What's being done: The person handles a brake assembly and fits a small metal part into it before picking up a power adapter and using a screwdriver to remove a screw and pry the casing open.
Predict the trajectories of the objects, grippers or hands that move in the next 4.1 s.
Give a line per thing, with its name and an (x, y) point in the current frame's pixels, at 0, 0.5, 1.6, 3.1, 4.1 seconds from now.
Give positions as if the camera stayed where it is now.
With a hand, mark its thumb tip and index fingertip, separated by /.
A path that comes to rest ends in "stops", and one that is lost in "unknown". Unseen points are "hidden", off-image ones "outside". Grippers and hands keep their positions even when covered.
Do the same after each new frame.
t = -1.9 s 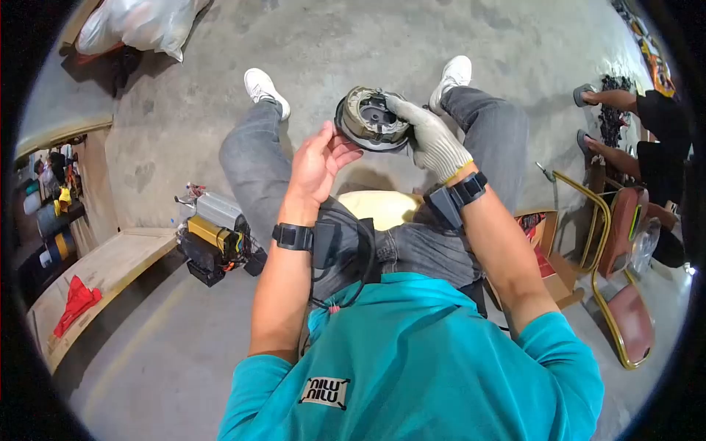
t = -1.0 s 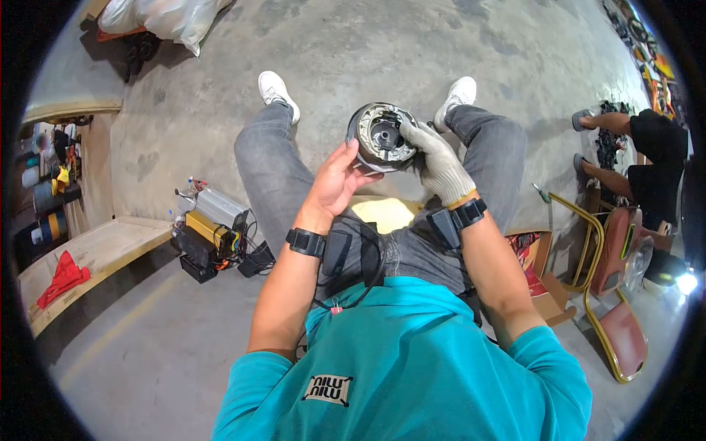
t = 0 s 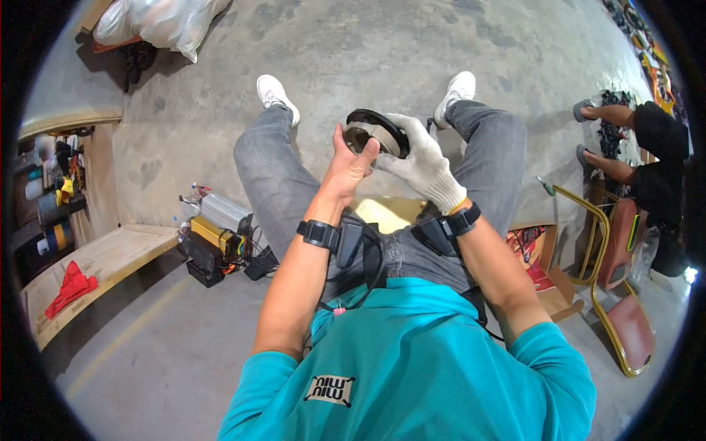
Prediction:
round black drum brake assembly: (375, 135) (366, 138) (360, 141) (393, 116) (370, 125)
left hand: (373, 139)/(340, 127) (360, 140)/(344, 125) (338, 158)/(346, 117) (329, 119)/(383, 124) (373, 139)/(360, 98)
right hand: (378, 156)/(391, 118) (403, 129)/(398, 115) (399, 128)/(379, 141) (421, 113)/(395, 114) (395, 131)/(372, 143)

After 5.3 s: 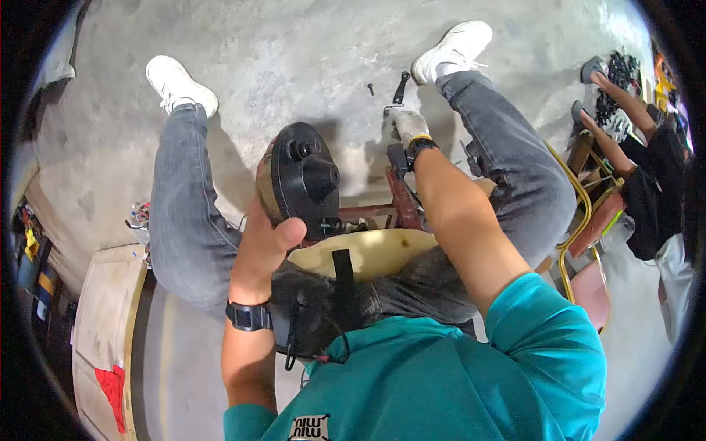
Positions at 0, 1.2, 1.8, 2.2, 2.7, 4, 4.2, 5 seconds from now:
round black drum brake assembly: (300, 182) (316, 253) (338, 299) (352, 301) (353, 296) (351, 303) (350, 299) (353, 295)
small wire torsion spring: (388, 111) (406, 110) (401, 280) (399, 274) (386, 274) hidden hidden hidden
left hand: (303, 224)/(285, 151) (299, 294)/(314, 202) (314, 328)/(344, 262) (335, 331)/(364, 262) (343, 327)/(365, 257) (349, 337)/(368, 259) (350, 335)/(365, 253) (350, 330)/(365, 249)
right hand: (388, 115)/(388, 124) (419, 107)/(401, 106) (414, 312)/(396, 277) (407, 303)/(394, 272) (395, 300)/(383, 272) (373, 295)/(380, 270) (374, 306)/(373, 292) (376, 313)/(371, 298)

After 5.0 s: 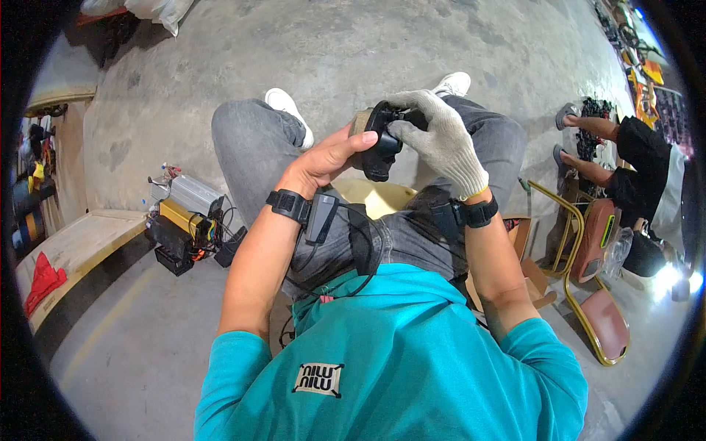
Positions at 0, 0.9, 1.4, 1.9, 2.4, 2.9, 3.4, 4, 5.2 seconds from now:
round black drum brake assembly: (377, 140) (377, 140) (378, 141) (379, 140) (377, 141) (370, 132) (353, 129) (329, 179) (355, 112)
small wire torsion spring: hidden hidden hidden (391, 103) (384, 101) (376, 98) (350, 99) (299, 180) (350, 81)
black metal brake lever arm: (410, 110) (410, 110) (410, 110) (410, 110) (410, 110) (410, 110) (410, 110) (408, 123) (454, 70)
left hand: (376, 132)/(387, 123) (375, 135)/(391, 123) (374, 140)/(390, 124) (367, 136)/(394, 121) (366, 141)/(391, 118) (333, 132)/(382, 112) (295, 140)/(338, 121) (305, 152)/(328, 155) (308, 117)/(349, 96)
right hand: (397, 128)/(394, 102) (396, 127)/(398, 102) (394, 129)/(396, 104) (391, 125)/(403, 101) (391, 126)/(395, 100) (410, 102)/(412, 86) (437, 89)/(432, 96) (407, 118)/(412, 127) (467, 73)/(448, 60)

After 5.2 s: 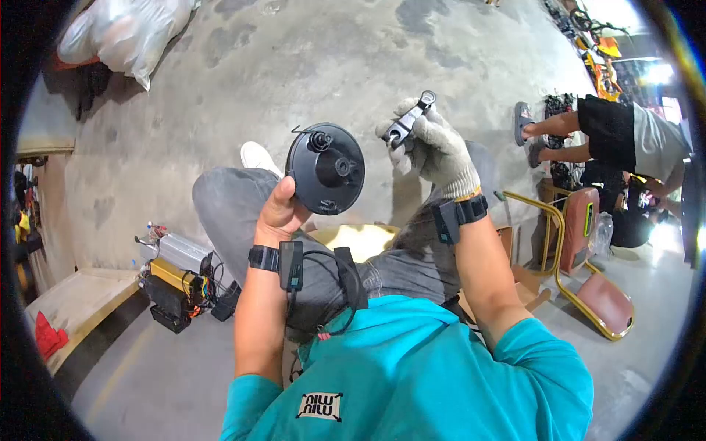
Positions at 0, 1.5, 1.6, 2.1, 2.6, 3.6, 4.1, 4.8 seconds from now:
small wire torsion spring: (318, 140) (328, 142) (327, 143) (333, 142) stops
black metal brake lever arm: (409, 119) (397, 129) (397, 129) (393, 134) (388, 132) (345, 146) (352, 150) (353, 135)
left hand: (284, 181)/(318, 152) (300, 176)/(333, 155) (301, 176)/(335, 155) (311, 174)/(344, 151) stops
right hand: (422, 118)/(404, 107) (378, 144)/(374, 135) (378, 142)/(372, 132) (371, 157)/(371, 135) (370, 154)/(370, 125) (357, 159)/(355, 131) (354, 157)/(348, 133) (356, 159)/(355, 131)

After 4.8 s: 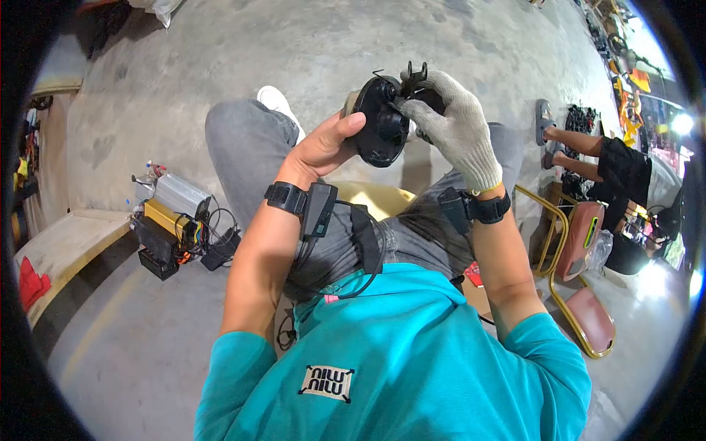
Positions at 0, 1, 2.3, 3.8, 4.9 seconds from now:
black metal brake lever arm: (413, 82) (387, 72) (370, 79) (378, 85) (373, 85)
left hand: (361, 112)/(392, 104) (357, 107)/(391, 104) (348, 105)/(389, 106) (350, 111)/(390, 107) (345, 112)/(388, 107)

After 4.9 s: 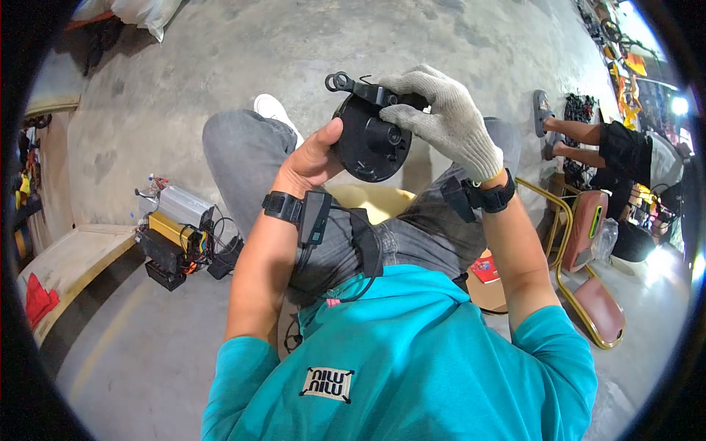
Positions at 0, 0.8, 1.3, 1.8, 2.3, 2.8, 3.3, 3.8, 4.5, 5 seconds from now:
round black drum brake assembly: (372, 136) (373, 134) (371, 121) (369, 116) (364, 112) (363, 111) (368, 117) (372, 121) (380, 132) (395, 149)
black metal brake lever arm: (361, 89) (362, 90) (368, 87) (376, 88) (379, 90) (378, 90) (382, 92) (372, 88) (373, 92) (384, 102)
left hand: (333, 118)/(378, 109) (337, 119)/(379, 112) (362, 119)/(383, 105) (379, 124)/(369, 90) (386, 128)/(342, 85) (390, 128)/(341, 85) (385, 127)/(355, 90) (371, 116)/(380, 99) (362, 126)/(388, 114) (358, 133)/(392, 129)
right hand: (392, 115)/(388, 84) (397, 112)/(395, 89) (400, 111)/(410, 76) (385, 120)/(402, 88) (381, 109)/(402, 73) (374, 103)/(381, 82) (381, 106)/(378, 83) (383, 108)/(375, 74) (402, 103)/(400, 68) (418, 110)/(389, 100)

